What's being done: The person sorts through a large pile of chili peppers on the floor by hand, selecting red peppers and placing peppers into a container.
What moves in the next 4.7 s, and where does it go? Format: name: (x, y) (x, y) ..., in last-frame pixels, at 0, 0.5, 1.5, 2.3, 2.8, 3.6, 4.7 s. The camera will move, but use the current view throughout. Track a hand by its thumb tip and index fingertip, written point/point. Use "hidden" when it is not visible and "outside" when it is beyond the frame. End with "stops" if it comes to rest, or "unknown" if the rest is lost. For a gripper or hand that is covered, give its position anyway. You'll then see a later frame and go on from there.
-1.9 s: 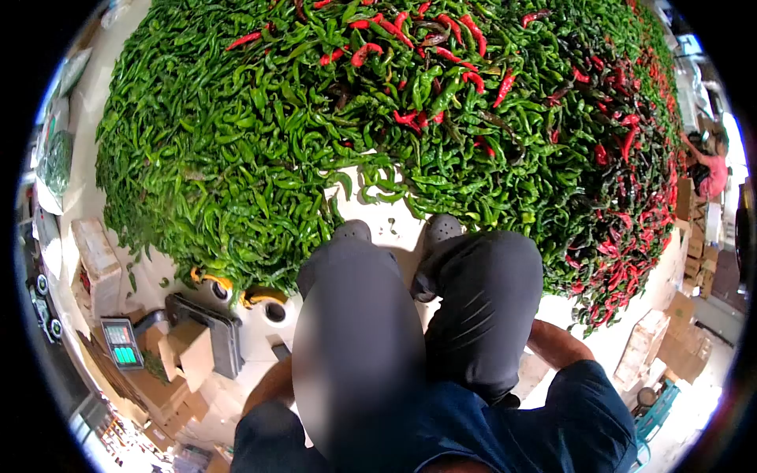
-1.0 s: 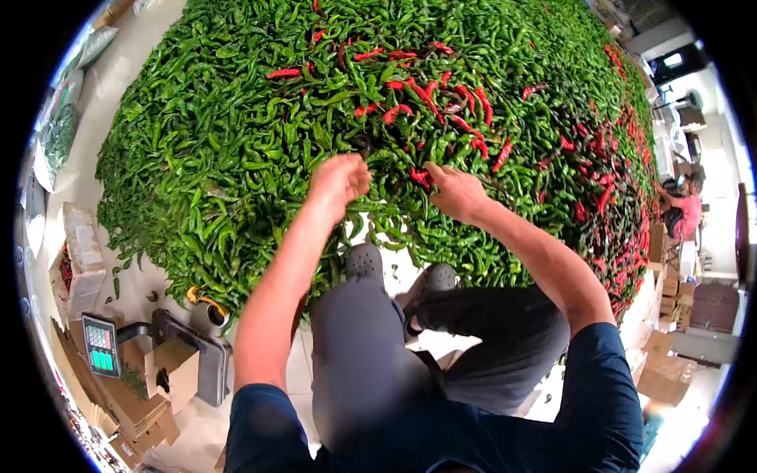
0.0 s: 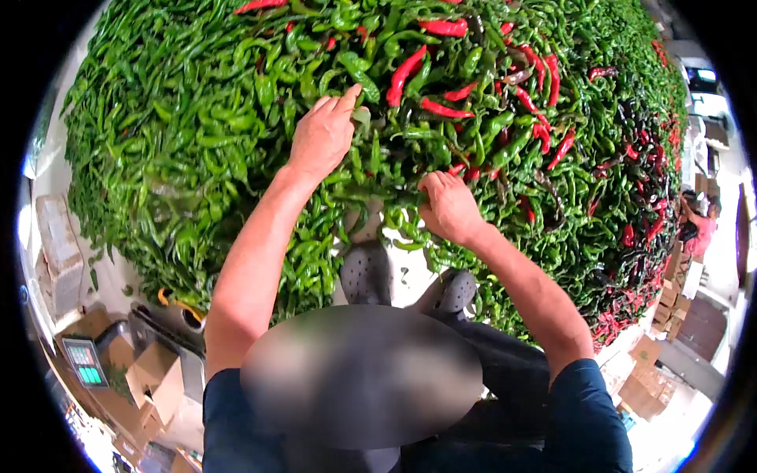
long red chili pepper: (405, 73) (405, 73) (405, 73) (405, 73) (378, 86) (355, 176) (560, 407)
handful of dark green chili peppers: hidden hidden hidden (422, 111) hidden hidden (546, 361)
left hand: (344, 119)/(357, 87) (272, 182)/(282, 175) (371, 269)/(386, 259) (360, 265)/(355, 258) (388, 105)/(375, 105) (372, 185)/(370, 191) (482, 357)/(511, 331)
right hand: (427, 205)/(427, 189) (388, 233)/(393, 229) (385, 185)/(388, 163) (404, 120)/(428, 108) (426, 139)/(426, 126) (439, 105)/(441, 96) (512, 382)/(520, 355)

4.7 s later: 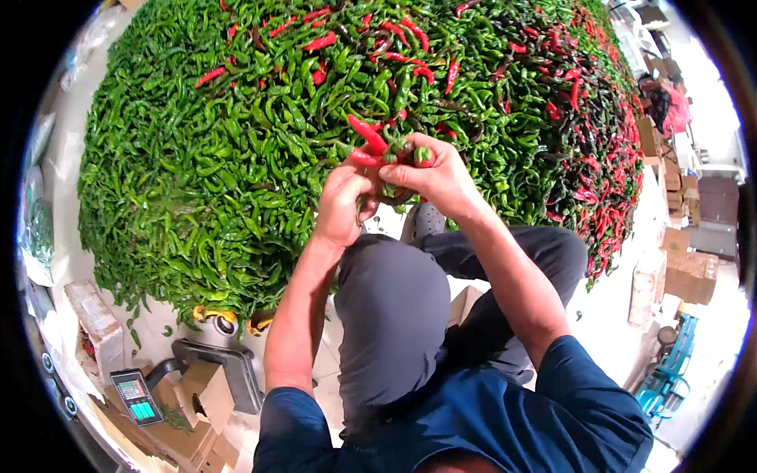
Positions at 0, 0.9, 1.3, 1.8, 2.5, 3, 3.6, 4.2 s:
long red chili pepper: (368, 136) (645, 300) (408, 326) outside hidden hidden hidden hidden
handful of dark green chili peppers: (406, 156) (560, 234) (432, 209) hidden hidden hidden hidden hidden
left hand: (367, 176)/(383, 157) (483, 178)/(500, 202) (352, 273)/(382, 246) (259, 377)/(273, 364) (137, 350)/(139, 342) (514, 338)/(446, 248) (526, 282)/(536, 245) (360, 152)/(358, 150)
right hand: (383, 173)/(386, 161) (546, 252)/(552, 195) (422, 184)/(404, 176) (299, 208)/(300, 214) (115, 328)/(132, 328) (463, 287)/(409, 268) (530, 333)/(538, 325) (394, 124)/(408, 118)

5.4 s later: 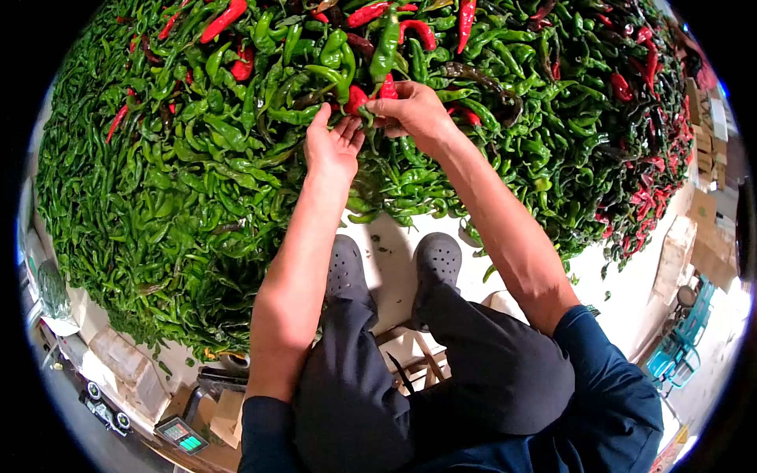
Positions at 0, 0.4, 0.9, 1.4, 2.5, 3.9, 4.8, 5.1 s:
bunch of red and dark chili peppers: (370, 98) (321, 109) (284, 222) (256, 274) (224, 257) (217, 236) (239, 261) (245, 256)
yellow-green chili pepper with red end: hidden hidden (269, 182) (269, 182) (311, 143) (303, 194) (301, 182) (323, 174)
left hand: (326, 107)/(338, 107) (333, 108)/(352, 113) (300, 212)/(297, 208) (297, 229)/(298, 229) (235, 221)/(239, 215) (251, 194)/(250, 186) (281, 207)/(285, 190) (252, 206)/(263, 200)
right hand: (369, 102)/(376, 98) (361, 113)/(367, 115) (377, 202)/(374, 189) (317, 286)/(314, 251) (304, 147)/(322, 112) (323, 188)/(321, 181) (288, 220)/(293, 218) (301, 203)/(296, 192)

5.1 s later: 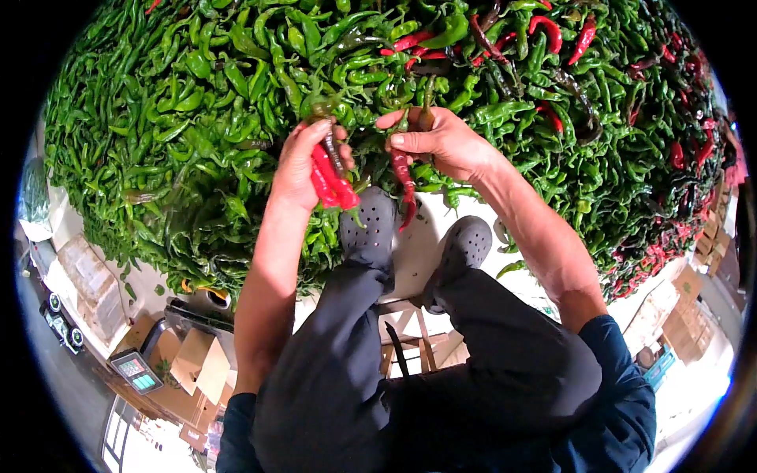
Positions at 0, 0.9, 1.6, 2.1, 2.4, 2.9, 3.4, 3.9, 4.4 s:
bunch of red and dark chili peppers: (331, 175) (317, 183) (325, 186) (337, 190) (335, 186) (344, 184) (348, 179) (355, 164) (370, 178)
yellow-green chili pepper with red end: (425, 116) (404, 63) (429, 63) (449, 64) (462, 65) (444, 120) (425, 128) (416, 142) (484, 39)
left hand: (320, 122)/(332, 120) (294, 137)/(309, 130) (300, 156)/(317, 137) (325, 162)/(339, 140) (322, 158)/(340, 137) (332, 142)/(345, 125) (333, 152)/(344, 121) (345, 144)/(357, 108) (360, 167)/(376, 124)
right hand: (392, 137)/(380, 124) (425, 67)/(419, 48) (392, 190)/(360, 171) (428, 52)/(428, 54) (429, 53)/(428, 61) (405, 122)/(391, 131) (385, 143)/(389, 155) (388, 153)/(406, 177) (478, 45)/(509, 48)

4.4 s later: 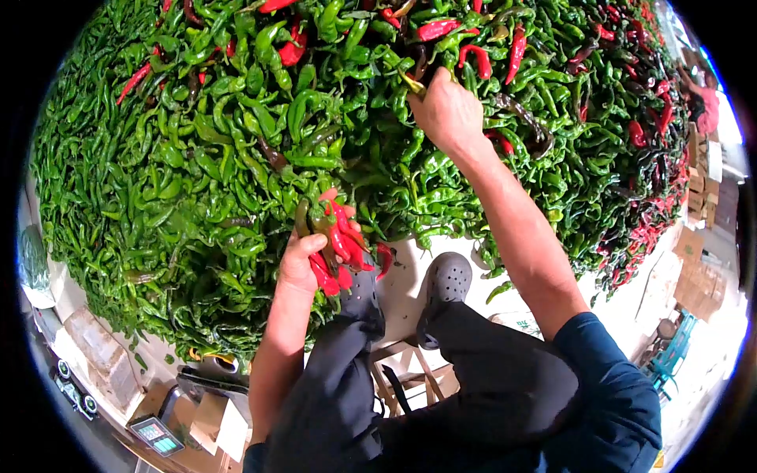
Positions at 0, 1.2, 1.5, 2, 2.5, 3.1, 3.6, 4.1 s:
bunch of red and dark chili peppers: (332, 245) (326, 243) (325, 244) (324, 244) (325, 242) (331, 240) (338, 242) (334, 230)
yellow-green chili pepper with red end: (415, 86) (451, 93) (424, 54) (431, 108) (439, 97) (372, 112) (378, 152) (389, 133)
hook-shaped red chili pepper: (478, 56) (478, 56) (478, 56) (478, 56) (478, 56) (478, 56) (373, 147) (366, 178)
thick red chili pepper: (436, 30) (448, 60) (442, 41) (425, 72) (390, 97) (368, 109) (356, 120) (339, 136)
left hand: (319, 239)/(332, 193) (315, 231)/(326, 195) (316, 232)/(326, 194) (314, 230)/(322, 195) (303, 226)/(318, 189) (304, 221)/(318, 185) (311, 223)/(325, 191) (310, 213)/(322, 188)
right hand: (410, 95)/(441, 88) (419, 94)/(427, 101) (406, 66)/(419, 63) (438, 111)/(439, 60) (441, 105)/(445, 91) (391, 100)/(389, 94) (399, 148)/(395, 139) (351, 172)/(353, 160)

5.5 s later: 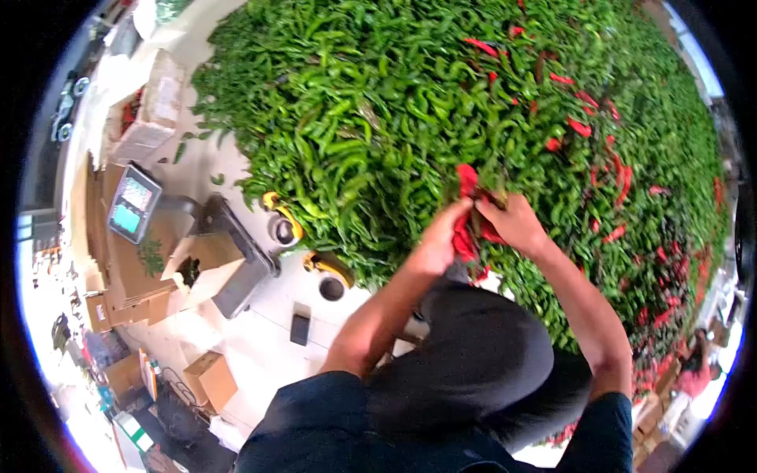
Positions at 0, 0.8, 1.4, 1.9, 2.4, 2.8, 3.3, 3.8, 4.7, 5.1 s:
bunch of red and dark chili peppers: (468, 215) (434, 244) (408, 259) (106, 113) (106, 126) hidden hidden hidden hidden hidden
yellow-green chili pepper with red end: (497, 199) (447, 216) (446, 244) (463, 240) (585, 272) (588, 307) (591, 329) (589, 353) hidden hidden
slender red chili pepper: (483, 274) (483, 274) (483, 274) (483, 274) (483, 274) (483, 274) (483, 274) (483, 274) (488, 253) (525, 249)
tapered red chili pepper: (467, 179) (439, 178) (415, 202) (446, 240) (446, 240) (446, 240) (446, 240) (484, 271) (485, 226) (519, 227)
left hand: (464, 196)/(476, 195) (422, 235)/(444, 225) (380, 252)/(405, 237) (74, 153)/(99, 132) (394, 268)/(397, 265) (426, 272)/(426, 268) (439, 241)/(442, 238) (484, 281)/(486, 280) (508, 245)/(508, 238) (538, 252)/(541, 236)
right hand: (475, 201)/(478, 203) (433, 235)/(449, 233) (422, 257)/(427, 245) (441, 252)/(442, 250) (568, 274)/(564, 265) (577, 302)/(582, 288) (579, 323)/(586, 310) (582, 346)/(588, 336) (516, 431)/(522, 427) (580, 274)/(582, 274)

